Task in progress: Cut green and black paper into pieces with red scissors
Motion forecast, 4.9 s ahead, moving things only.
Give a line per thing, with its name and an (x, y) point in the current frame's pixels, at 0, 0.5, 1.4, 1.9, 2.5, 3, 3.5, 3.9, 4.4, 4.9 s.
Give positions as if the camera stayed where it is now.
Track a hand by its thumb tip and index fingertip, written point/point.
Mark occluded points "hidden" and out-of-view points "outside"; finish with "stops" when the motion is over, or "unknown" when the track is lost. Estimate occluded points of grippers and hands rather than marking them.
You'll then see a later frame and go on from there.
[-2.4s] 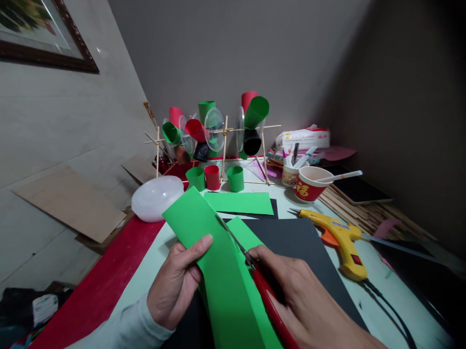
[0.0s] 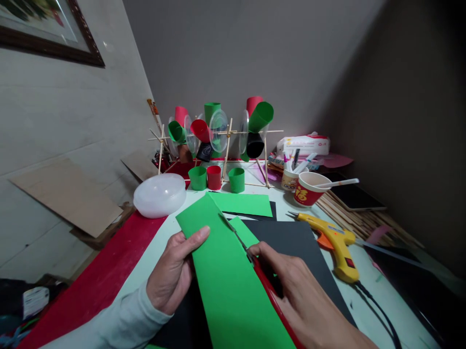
red-handled scissors: (261, 271) (261, 274) (264, 273) (265, 276) (267, 274) (286, 252) (280, 264) (261, 289) (276, 257) (281, 261)
green paper strip: (224, 270) (225, 272) (229, 277) (230, 280) (233, 281) (229, 282) (205, 276) (210, 280) (196, 265) (177, 246)
left hand: (213, 227)/(218, 222) (216, 230)/(221, 223) (222, 235)/(225, 229) (223, 237)/(226, 231) (227, 240)/(229, 240) (223, 240)/(228, 231) (198, 217)/(206, 210) (212, 230)/(221, 222) (189, 210)/(194, 198) (179, 204)/(188, 195)
right hand: (256, 273)/(247, 273) (256, 274)/(250, 277) (257, 272)/(250, 273) (252, 270)/(250, 277) (252, 268)/(251, 277) (257, 237)/(265, 245) (266, 241)/(257, 247) (242, 269)/(247, 259) (268, 250)/(273, 247) (288, 256)/(286, 240)

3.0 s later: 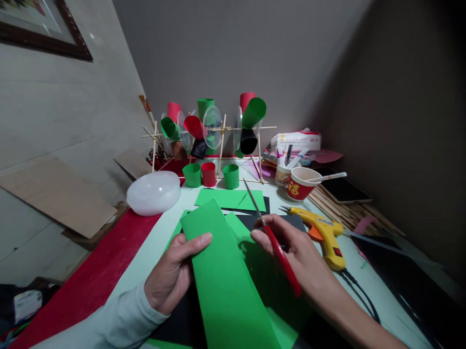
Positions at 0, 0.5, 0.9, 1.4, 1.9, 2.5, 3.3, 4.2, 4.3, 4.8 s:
red-handled scissors: (272, 240) (265, 250) (246, 274) (265, 247) (272, 252) (289, 268) stops
green paper strip: (222, 274) (198, 270) (203, 273) (190, 259) (171, 242) (179, 243) (179, 202) (191, 292) (202, 284) (208, 272)
left hand: (216, 234)/(221, 226) (191, 213)/(199, 206) (204, 225)/(214, 217) (182, 206)/(187, 194) (173, 200)/(181, 191) (181, 203)/(186, 198) (155, 184)/(155, 179) (199, 252)/(216, 244) (223, 268)/(229, 251) (226, 256)/(227, 243)
right hand: (249, 230)/(257, 237) (257, 233)/(249, 240) (234, 261)/(240, 251) (260, 242)/(265, 239) (280, 248)/(278, 233) (236, 255)/(235, 264) unknown

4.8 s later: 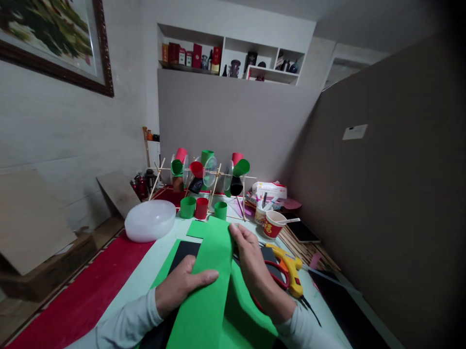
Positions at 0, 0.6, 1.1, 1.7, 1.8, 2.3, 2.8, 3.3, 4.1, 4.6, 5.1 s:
red-handled scissors: (271, 272) (271, 272) (271, 272) (252, 271) (251, 270) (243, 262) (237, 274) (243, 273) (249, 276) (253, 280) (250, 287)
green paper strip: (207, 286) (199, 268) (187, 245) (173, 227) (172, 226) (167, 224) (170, 225) (171, 224) (180, 230) stops
left hand: (221, 272)/(219, 266) (208, 247)/(207, 248) (194, 230)/(190, 226) (177, 215)/(174, 211) (176, 214)/(173, 211) (171, 210)/(167, 207) (176, 209)/(172, 208) (179, 210)/(174, 209) (189, 221)/(183, 218) (191, 224)/(183, 220) (193, 226)/(185, 216)
right hand: (229, 224)/(228, 238) (208, 258)/(217, 269) (214, 271)/(218, 280) (263, 285)/(258, 277) (264, 283)/(258, 277) (245, 250)/(232, 254) (246, 262)/(220, 283) (247, 263)/(222, 281) (247, 262)/(224, 280) (243, 268)/(227, 288) (237, 275)/(225, 295)

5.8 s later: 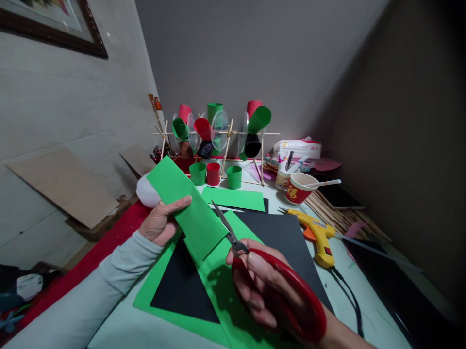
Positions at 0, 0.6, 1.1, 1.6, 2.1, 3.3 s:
green paper strip: (187, 207) (191, 211) (191, 211) (191, 213) (191, 211) (200, 221)
left hand: (194, 197)/(189, 187) (196, 201)/(193, 188) (197, 201)/(193, 185) (196, 202)/(191, 185) (202, 203)/(196, 184) (210, 210)/(206, 189)
right hand: (245, 248)/(231, 262) (241, 246)/(238, 250) (244, 245)/(235, 248) (239, 248)/(235, 251) (242, 249)/(233, 249) (236, 243)/(235, 243)

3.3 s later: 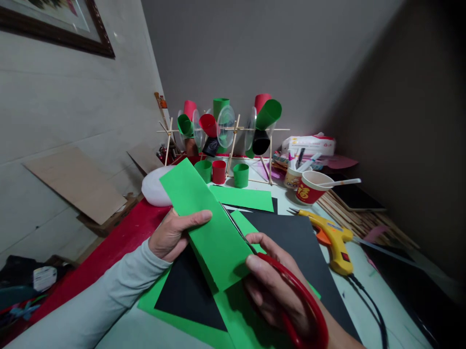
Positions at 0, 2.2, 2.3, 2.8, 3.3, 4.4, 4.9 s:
red-handled scissors: (271, 275) (263, 271) (263, 272) (262, 272) (265, 271) (261, 271) (256, 267)
green paper strip: (206, 222) (183, 188) (184, 189) (189, 191) (195, 193) (197, 198) (198, 197)
left hand: (217, 211)/(212, 188) (186, 185)/(185, 178) (185, 185)/(185, 178) (188, 188)/(191, 179) (201, 195)/(201, 184) (209, 200)/(210, 197) (209, 199)/(210, 196)
right hand: (246, 248)/(244, 247) (251, 269)/(231, 271) (250, 271)/(233, 274) (252, 267)/(233, 273) (264, 254)/(238, 270) (247, 256)/(240, 257) (241, 251)/(242, 254)

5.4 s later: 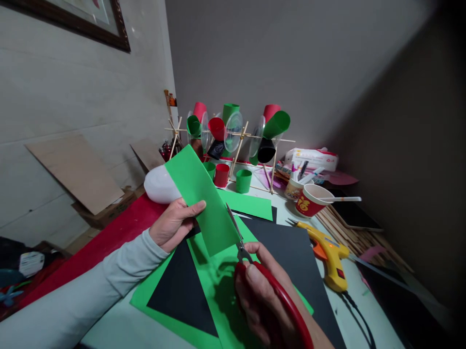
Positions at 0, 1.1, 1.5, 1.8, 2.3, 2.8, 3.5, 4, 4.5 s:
red-handled scissors: (256, 275) (262, 271) (261, 271) (262, 271) (263, 269) (263, 269) (263, 265) (257, 271) (272, 259)
green paper strip: (202, 199) (213, 212) (213, 213) (213, 213) (214, 215) (214, 216) (217, 225) (216, 230) (217, 230)
left hand: (213, 202)/(214, 197) (221, 214)/(225, 208) (219, 213)/(224, 206) (220, 215)/(225, 208) (221, 217)/(226, 211) (223, 217)/(228, 209) (223, 222)/(229, 215) (224, 225)/(230, 219) (229, 233)/(233, 227)
right hand: (243, 256)/(237, 259) (247, 254)/(240, 252) (245, 255)/(239, 250) (244, 254)/(240, 252) (254, 259)/(237, 246) (247, 259)/(235, 241) (249, 257)/(234, 239) (232, 270)/(235, 233) unknown

